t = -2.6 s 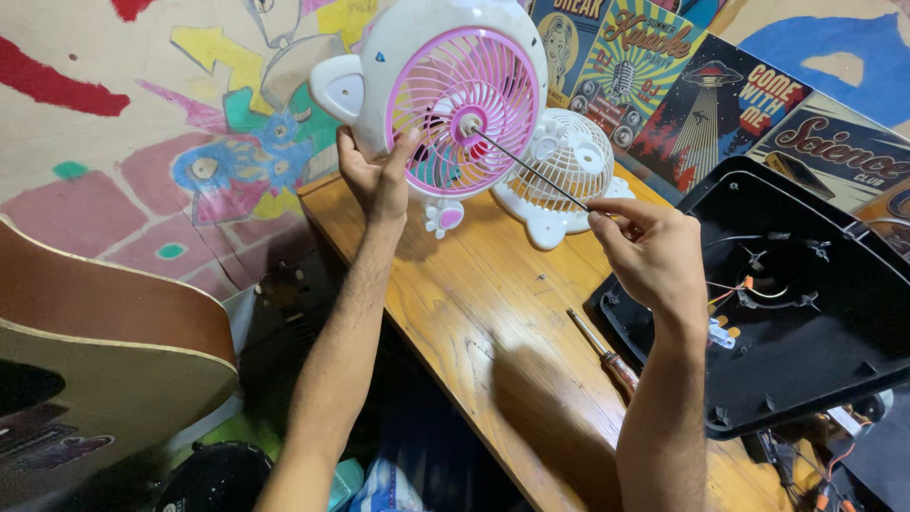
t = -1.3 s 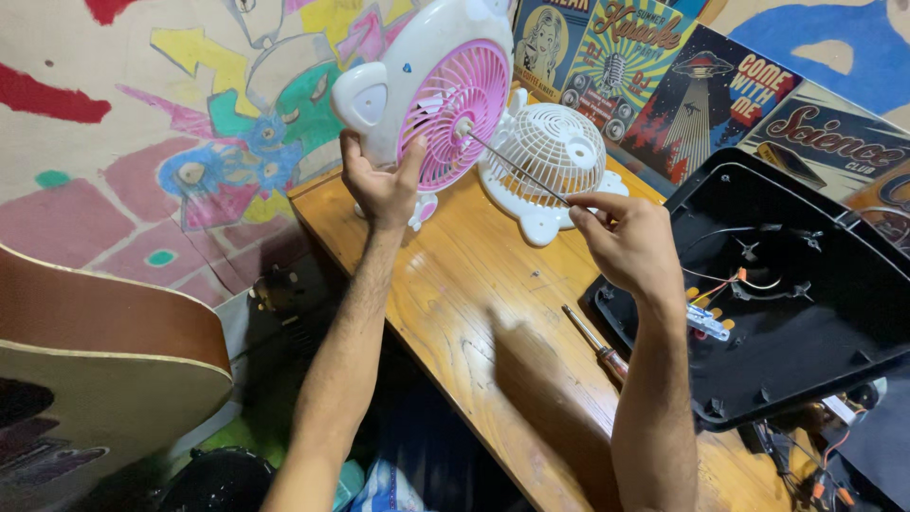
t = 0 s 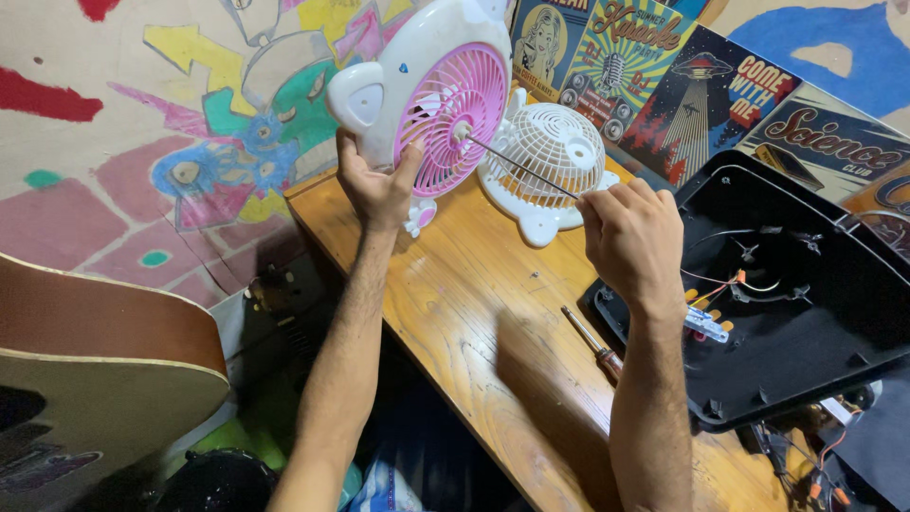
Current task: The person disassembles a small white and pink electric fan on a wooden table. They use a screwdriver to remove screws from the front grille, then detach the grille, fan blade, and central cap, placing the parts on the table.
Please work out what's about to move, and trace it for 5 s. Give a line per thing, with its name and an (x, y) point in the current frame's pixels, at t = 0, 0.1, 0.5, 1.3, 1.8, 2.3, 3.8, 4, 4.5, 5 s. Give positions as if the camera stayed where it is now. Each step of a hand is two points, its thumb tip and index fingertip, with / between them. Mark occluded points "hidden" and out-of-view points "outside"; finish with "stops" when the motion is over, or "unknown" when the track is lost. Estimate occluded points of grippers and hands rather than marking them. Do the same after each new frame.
white cat-shaped fan frame: (431, 102) (431, 103) (434, 101) (444, 109) (449, 115) (450, 118) (461, 130) (461, 131) (469, 146) (492, 182)
round pink fan grille: (452, 119) (453, 120) (455, 120) (467, 126) (471, 133) (471, 133) (479, 145) (479, 145) (481, 155) (497, 186)
long red-handled screwdriver: (583, 202) (586, 201) (588, 197) (589, 197) (592, 195) (592, 199) (602, 206) (602, 207) (605, 214) (546, 214)
small white retaining cap: (461, 131) (463, 130) (465, 130) (476, 138) (481, 143) (480, 143) (489, 153) (489, 153) (488, 164) (511, 242)
left hand: (418, 142)/(374, 111) (419, 142)/(375, 113) (423, 142)/(379, 114) (430, 151)/(386, 119) (433, 152)/(385, 117) (431, 155)/(384, 121) (436, 161)/(390, 128) (436, 163)/(391, 130) (436, 170)/(398, 147) (446, 193)/(420, 184)
right hand: (579, 202)/(586, 207) (580, 202)/(587, 203) (585, 200)/(590, 199) (588, 197)/(593, 198) (580, 189)/(588, 191) (585, 195)/(580, 191) (573, 198)/(569, 182) (569, 199)/(564, 184) (578, 210)/(560, 192) (525, 217)/(530, 195)

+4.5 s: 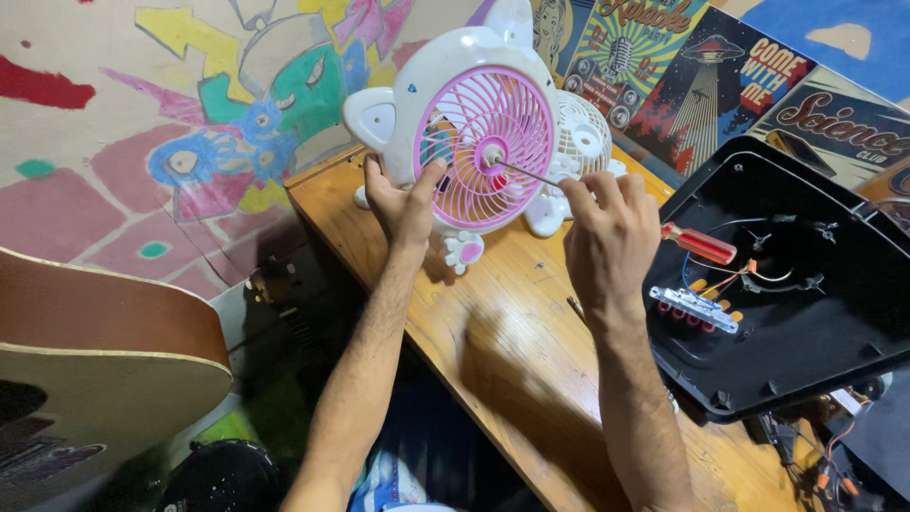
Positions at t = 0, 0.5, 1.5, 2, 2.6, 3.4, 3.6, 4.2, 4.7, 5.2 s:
white cat-shaped fan frame: (472, 137) (495, 174) (506, 203) (512, 207) (513, 213) (504, 207) stops
round pink fan grille: (485, 146) (500, 178) (511, 203) (515, 204) (516, 211) (507, 206) stops
long red-handled screwdriver: (611, 206) (551, 206) (563, 219) (579, 248) (592, 348) (602, 316) (600, 279) (550, 204) (577, 197) (593, 204)
small white retaining cap: (492, 155) (516, 234) (553, 360) (553, 360) (556, 364) (571, 305) (568, 268) (523, 173) (519, 123) (535, 134)
small white plastic ring: hidden (503, 179) (517, 202) stops
left hand: (439, 162)/(401, 138) (450, 185)/(422, 176) (469, 206)/(444, 196) (470, 211)/(443, 206) (481, 230)/(415, 207) (529, 279)/(517, 256) (558, 289)/(563, 259) (517, 183)/(523, 168) (509, 137)/(515, 118) (527, 145)/(534, 126)
right hand: (584, 202)/(566, 184) (529, 209)/(535, 187) (540, 224)/(544, 206) (544, 259)/(550, 236) (553, 368)/(579, 357) (569, 316)/(582, 311) (571, 278)/(571, 271) (548, 200)/(535, 185) (567, 191)/(566, 168) (575, 193)/(574, 169)

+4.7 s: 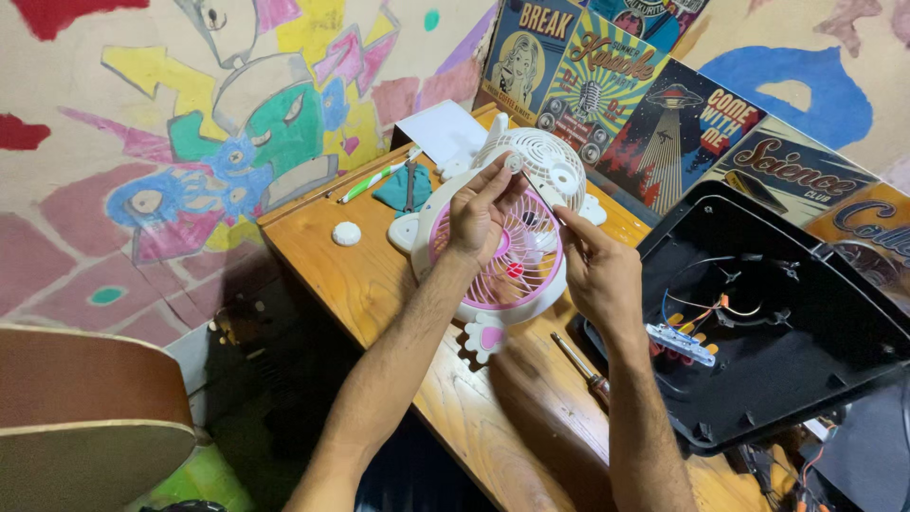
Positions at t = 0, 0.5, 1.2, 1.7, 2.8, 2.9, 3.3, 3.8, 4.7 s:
long red-handled screwdriver: (574, 238) (590, 245) (586, 236) (577, 237) (586, 238) (581, 238) (542, 246) (486, 238) (448, 231)
small white retaining cap: (513, 162) (529, 173) (544, 196) (555, 220) (556, 222) (544, 219) hidden hidden (336, 207)
left hand: (503, 175)/(509, 156) (520, 183)/(526, 164) (535, 207)/(544, 193) (507, 201)/(545, 200) (545, 218)/(551, 221) (537, 216)/(541, 215) (406, 185)/(386, 186) (350, 211)/(336, 205) (335, 160)/(343, 171)
right hand: (565, 232)/(563, 209) (573, 233)/(571, 210) (553, 230)/(574, 198) (546, 232)/(559, 204) (547, 227)/(555, 210) (546, 232)/(554, 212) (517, 249)/(519, 234) (455, 245)/(464, 225) (419, 236)/(426, 220)

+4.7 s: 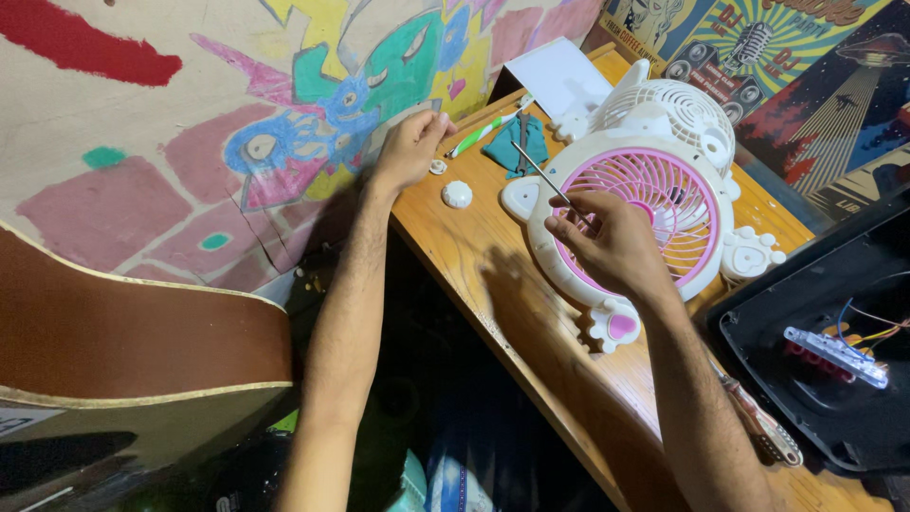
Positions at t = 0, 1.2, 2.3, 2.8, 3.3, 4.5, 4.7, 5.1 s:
long red-handled screwdriver: (584, 220) (753, 224) (759, 235) (734, 236) (681, 241) (667, 236) (671, 237) (662, 238)
small white plastic ring: hidden (634, 231) (628, 231) (612, 215) (503, 181) hidden hidden (481, 173)
left hand: (444, 118)/(448, 130) (637, 243)/(635, 220) (630, 251)/(628, 216) (622, 230)/(622, 201) (514, 196)/(500, 179) (515, 194)/(506, 180) (525, 207)/(514, 198) (526, 212)/(514, 204)
right hand: (550, 225)/(556, 204) (724, 218)/(724, 205) (730, 226)/(729, 210) (702, 228)/(706, 210) (647, 233)/(652, 219) (626, 230)/(640, 223) (626, 232)/(644, 226) (628, 224)/(647, 225)

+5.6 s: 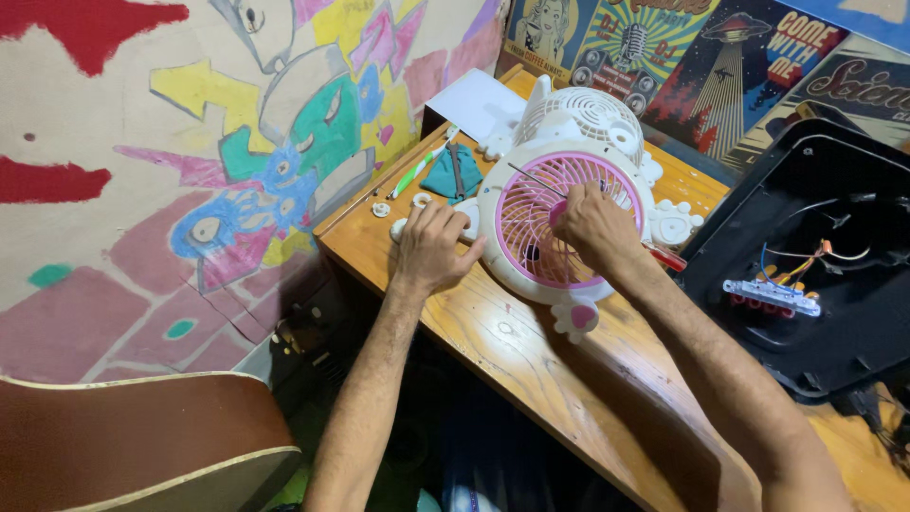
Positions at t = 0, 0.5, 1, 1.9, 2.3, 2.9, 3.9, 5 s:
round pink fan grille: (567, 219) (567, 219) (567, 219) (573, 226) (579, 228) (559, 188) (515, 16) (513, 37)
long red-handled screwdriver: (594, 216) (625, 221) (671, 227) (665, 233) (658, 237) (661, 203) outside (570, 11)
left hand: (483, 240)/(464, 231) (495, 255)/(478, 233) (518, 270)/(512, 234) (561, 279)/(538, 209) (542, 233)/(523, 201) (499, 166)/(478, 148) (461, 29)/(461, 10) (478, 54)/(477, 38)
right hand: (559, 220)/(581, 205) (594, 232)/(596, 212) (629, 233)/(643, 219) (629, 223)/(646, 222) (624, 228)/(637, 215) (614, 191)/(637, 170) outside (553, 15)/(550, 6)

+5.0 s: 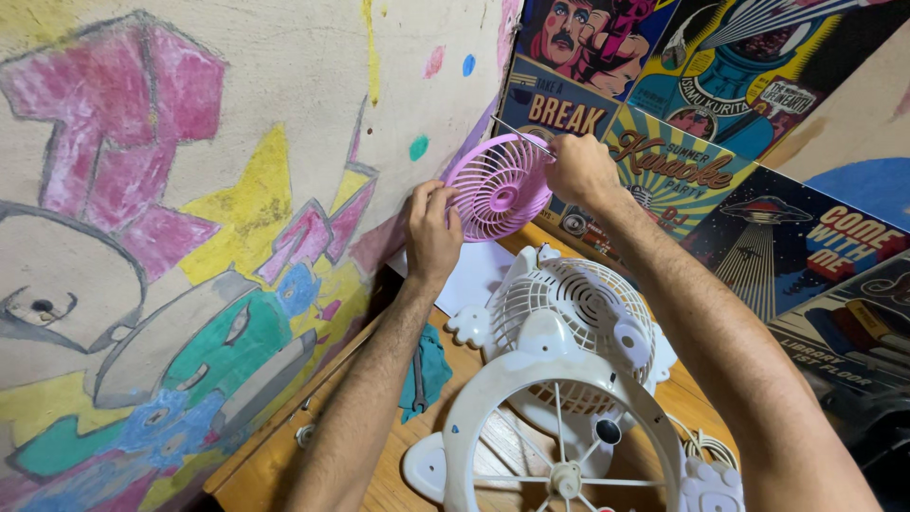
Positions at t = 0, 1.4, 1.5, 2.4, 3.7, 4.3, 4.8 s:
white cat-shaped fan frame: (564, 469) (564, 469) (564, 469) (548, 491) (526, 410) (536, 368) (530, 365)
round pink fan grille: (500, 188) (514, 217) (516, 219) (518, 228) stops
long red-handled screwdriver: (572, 165) (611, 229) (621, 235) (721, 451) outside outside outside
left hand: (453, 210)/(454, 193) (517, 252)/(511, 241) (532, 267)/(525, 254) (603, 502)/(577, 473) (555, 507)/(528, 493) (569, 458)/(546, 451) (571, 452)/(548, 447)
right hand: (551, 168)/(548, 153) (562, 220)/(581, 181) (573, 232)/(593, 195) (685, 441)/(689, 415) outside outside outside

